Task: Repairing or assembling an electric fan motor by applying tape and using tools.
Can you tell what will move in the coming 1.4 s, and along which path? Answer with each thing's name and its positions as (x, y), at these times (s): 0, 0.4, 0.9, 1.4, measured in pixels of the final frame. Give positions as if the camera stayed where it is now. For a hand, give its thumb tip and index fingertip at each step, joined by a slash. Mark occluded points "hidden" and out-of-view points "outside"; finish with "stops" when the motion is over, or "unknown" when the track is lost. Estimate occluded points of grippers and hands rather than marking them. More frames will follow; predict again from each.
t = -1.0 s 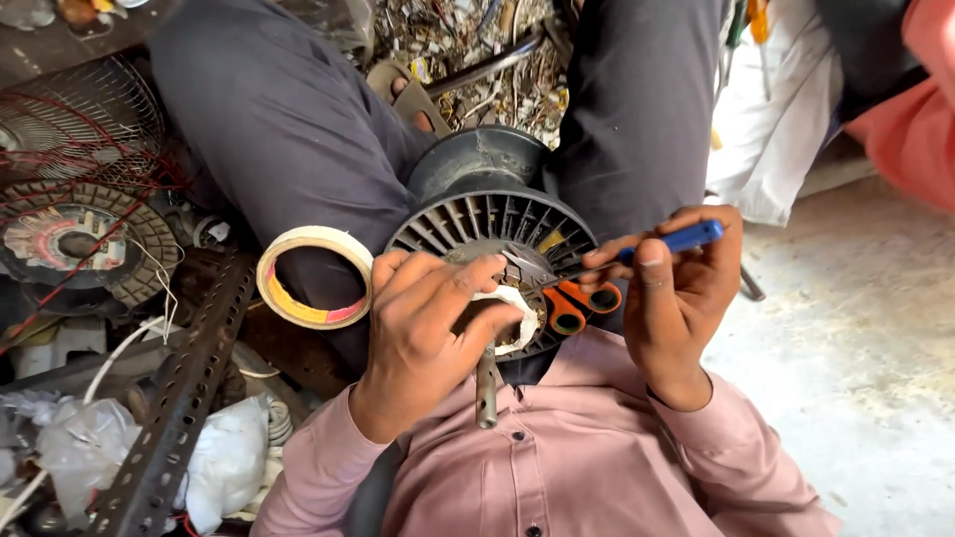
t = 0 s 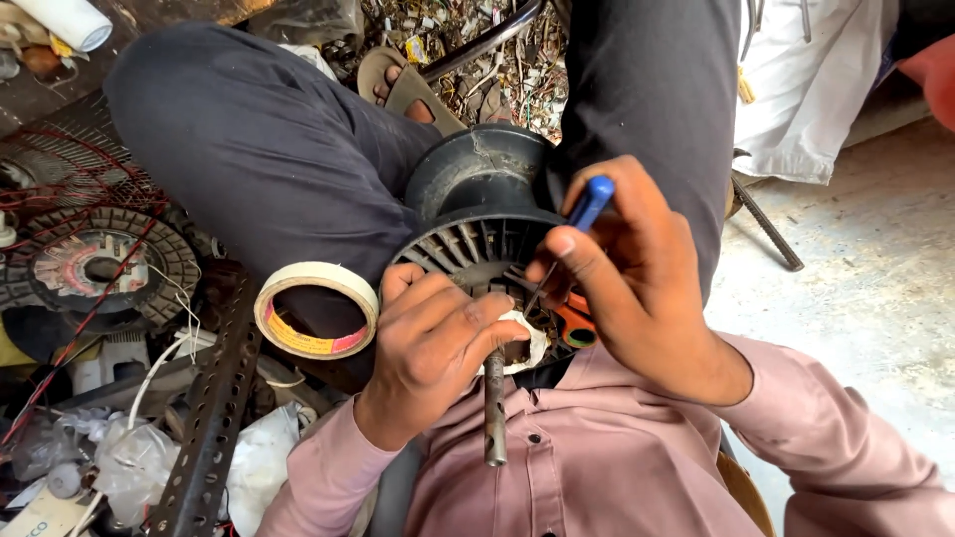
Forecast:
blue-handled screwdriver: (569, 239) (577, 210) (509, 200) (522, 222)
left hand: (525, 332)/(507, 303) (511, 328)/(488, 318) (484, 324)/(471, 299) (484, 323)/(463, 306)
right hand: (557, 229)/(572, 215) (595, 180)/(612, 168) (507, 182)/(526, 158) (517, 215)/(540, 191)

